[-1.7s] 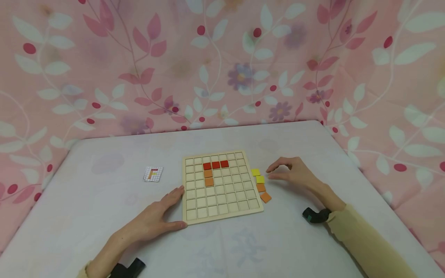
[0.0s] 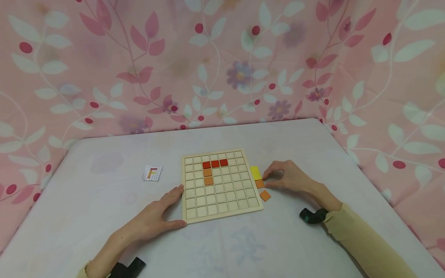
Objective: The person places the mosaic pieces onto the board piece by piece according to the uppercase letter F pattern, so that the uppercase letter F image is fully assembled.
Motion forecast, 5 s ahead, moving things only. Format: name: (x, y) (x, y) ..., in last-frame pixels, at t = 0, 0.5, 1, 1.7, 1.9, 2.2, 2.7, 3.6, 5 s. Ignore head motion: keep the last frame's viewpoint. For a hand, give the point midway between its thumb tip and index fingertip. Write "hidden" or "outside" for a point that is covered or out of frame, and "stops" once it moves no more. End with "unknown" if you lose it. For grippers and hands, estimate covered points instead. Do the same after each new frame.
orange square mosaic tile: (260, 184) (260, 184) (260, 184) (246, 177) (236, 177) (222, 179) (211, 182) (209, 188) (209, 189)
right hand: (263, 184) (262, 184) (263, 184) (248, 177) (238, 177) (224, 180) (211, 182) (210, 190) (210, 188)

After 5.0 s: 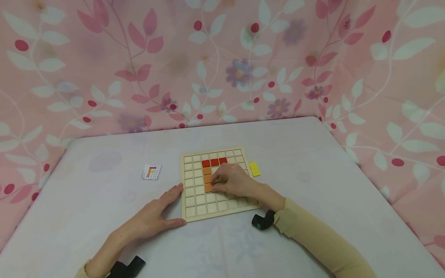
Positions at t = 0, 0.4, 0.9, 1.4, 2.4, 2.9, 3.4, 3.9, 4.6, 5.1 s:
orange square mosaic tile: (265, 194) (265, 194) (265, 194) (265, 194) (263, 189) (262, 188) (259, 185) (236, 186) (211, 194) (210, 197)
right hand: (210, 187) (229, 176) (262, 179) (264, 188) (264, 190) (264, 188) (260, 186) (237, 187) (210, 196) (210, 198)

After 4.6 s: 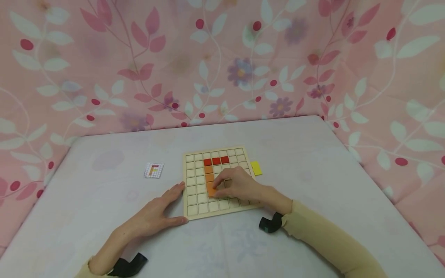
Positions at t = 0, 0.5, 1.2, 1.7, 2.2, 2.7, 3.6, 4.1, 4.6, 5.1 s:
yellow square mosaic tile: (255, 164) (255, 164) (255, 164) (255, 164) (255, 164) (255, 164) (255, 165) (255, 165) (249, 160) (220, 171)
right hand: (211, 194) (211, 197) (216, 187) (253, 162) (262, 160) (258, 165) (257, 165) (258, 166) (251, 162) (222, 171)

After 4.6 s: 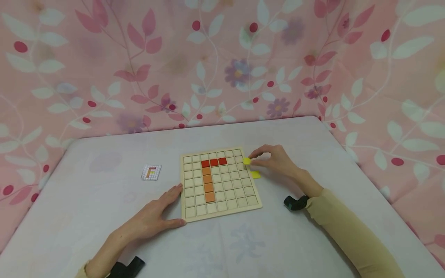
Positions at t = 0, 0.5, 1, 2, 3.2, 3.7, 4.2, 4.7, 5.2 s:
yellow square mosaic tile: (247, 161) (218, 172) (216, 176) stops
yellow square mosaic tile: (256, 175) (256, 175) (256, 175) (256, 175) (256, 175) (257, 175) (256, 175) (252, 169) (232, 170)
right hand: (249, 163) (220, 172) (218, 177) (218, 179) (258, 174) (258, 175) (257, 176) (254, 170) (234, 170)

